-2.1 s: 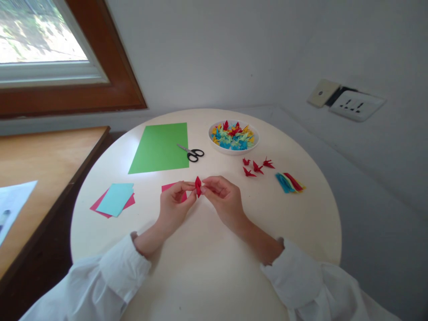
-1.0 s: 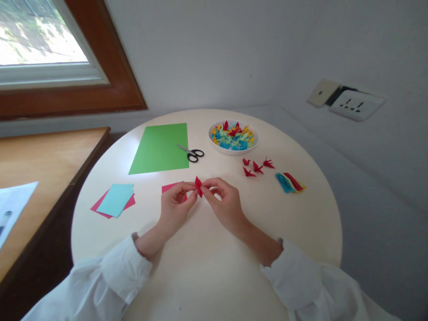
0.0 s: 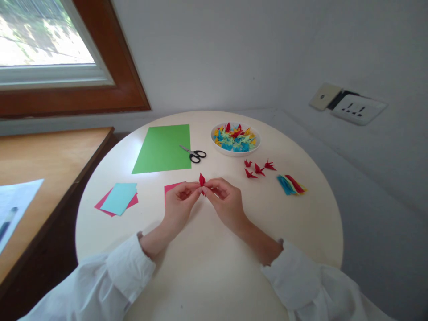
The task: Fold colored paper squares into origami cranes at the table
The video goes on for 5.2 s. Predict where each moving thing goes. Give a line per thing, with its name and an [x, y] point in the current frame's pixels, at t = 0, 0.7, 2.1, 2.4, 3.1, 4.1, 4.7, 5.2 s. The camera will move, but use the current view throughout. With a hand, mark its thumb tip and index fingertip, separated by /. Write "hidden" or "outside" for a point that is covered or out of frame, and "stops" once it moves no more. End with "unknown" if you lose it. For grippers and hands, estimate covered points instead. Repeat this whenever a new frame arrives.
right hand: [203, 189]/[203, 187] [205, 188]/[204, 188] [202, 188]/[207, 187] [202, 190]/[206, 186] [195, 196]/[199, 205] [198, 192]/[201, 200] [204, 187]/[209, 183] [203, 188]/[205, 187]

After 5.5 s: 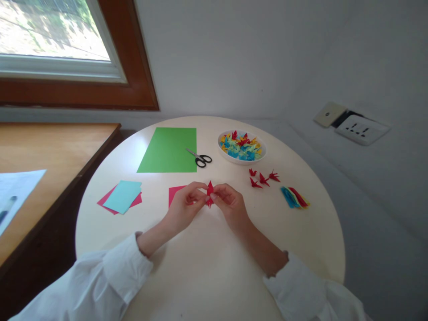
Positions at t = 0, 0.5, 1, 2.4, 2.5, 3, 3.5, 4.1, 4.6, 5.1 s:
left hand: [212, 198]/[209, 190] [212, 199]/[210, 199] [213, 198]/[209, 203] [209, 195]/[205, 192] [208, 196]/[207, 188] [208, 197]/[214, 191] [207, 195]/[212, 193] [211, 194]/[209, 195] [207, 193]/[207, 190] [203, 199]/[207, 197]

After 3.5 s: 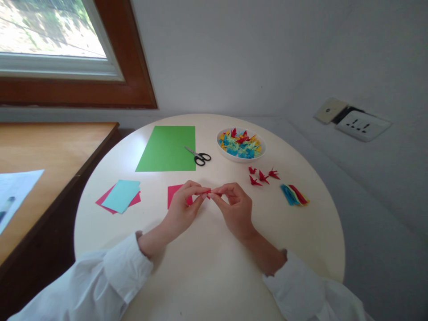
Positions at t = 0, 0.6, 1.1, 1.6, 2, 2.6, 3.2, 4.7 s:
left hand: [206, 194]/[211, 191] [210, 192]/[208, 193] [206, 191]/[206, 188] [203, 198]/[207, 196] [209, 193]/[207, 191] [209, 192]/[207, 194] [209, 192]/[206, 185] [209, 202]/[208, 205]
right hand: [210, 194]/[218, 194] [208, 195]/[207, 198] [208, 195]/[208, 199] [210, 192]/[211, 199] [207, 195]/[209, 193] [209, 195]/[208, 193] [209, 194]/[212, 194] [210, 202]/[211, 203]

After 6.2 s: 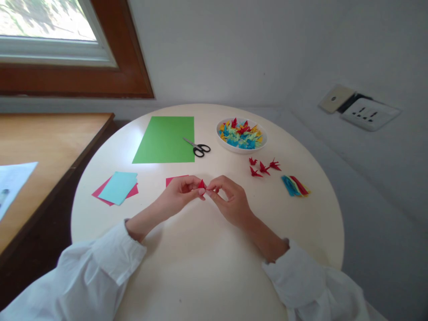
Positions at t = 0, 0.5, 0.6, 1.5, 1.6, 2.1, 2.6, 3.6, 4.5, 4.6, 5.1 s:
left hand: [208, 191]/[204, 194] [202, 190]/[203, 191] [202, 190]/[204, 192] [201, 190]/[203, 192] [202, 191]/[203, 192] [209, 190]/[202, 195] [206, 186]/[202, 189] [205, 186]/[204, 188] [200, 178]/[203, 183] [201, 180]/[204, 183] [204, 182]/[204, 185]
right hand: [209, 191]/[208, 192] [208, 188]/[209, 192] [207, 188]/[208, 193] [207, 191]/[208, 193] [207, 190]/[208, 193] [207, 190]/[207, 194] [208, 190]/[209, 192] [204, 192]/[203, 192] [208, 185]/[207, 187] [208, 185]/[206, 187] [211, 187]/[203, 179]

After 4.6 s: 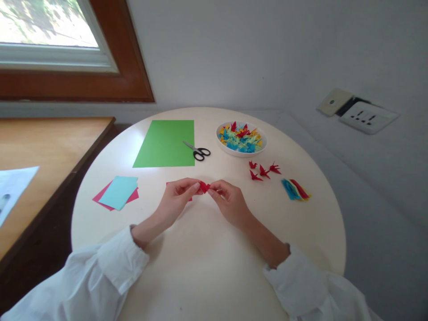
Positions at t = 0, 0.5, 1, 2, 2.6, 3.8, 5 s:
left hand: [202, 184]/[204, 187] [204, 187]/[204, 189] [208, 191]/[206, 193] [203, 186]/[201, 190] [201, 185]/[200, 189] [201, 181]/[197, 188] [198, 179]/[197, 186]

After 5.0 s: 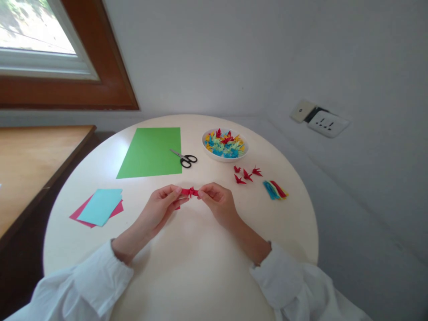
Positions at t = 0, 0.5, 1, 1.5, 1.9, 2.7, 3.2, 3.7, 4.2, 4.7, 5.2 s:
red origami crane: [190, 193] [227, 165] [228, 172] [229, 172] [229, 172] [229, 172] [229, 172] [229, 172] [229, 172] [229, 170] [243, 144]
small red origami crane: [239, 180] [239, 180] [239, 180] [239, 180] [239, 180] [239, 180] [239, 180] [239, 164] [244, 153] [239, 163] hidden
left hand: [184, 188]/[183, 195] [176, 184]/[178, 186] [157, 175]/[159, 177] [165, 211]/[171, 204] [183, 234]/[190, 202] [195, 243]/[204, 218] [224, 216]/[221, 223] stops
right hand: [197, 193]/[200, 195] [234, 165]/[233, 165] [233, 169]/[232, 169] [249, 167]/[246, 169] [220, 227]/[216, 193] [222, 226]/[217, 213] [246, 180]/[244, 177] [246, 166]/[243, 162] [239, 154]/[237, 158] [236, 164]/[232, 164] [240, 145]/[236, 148]

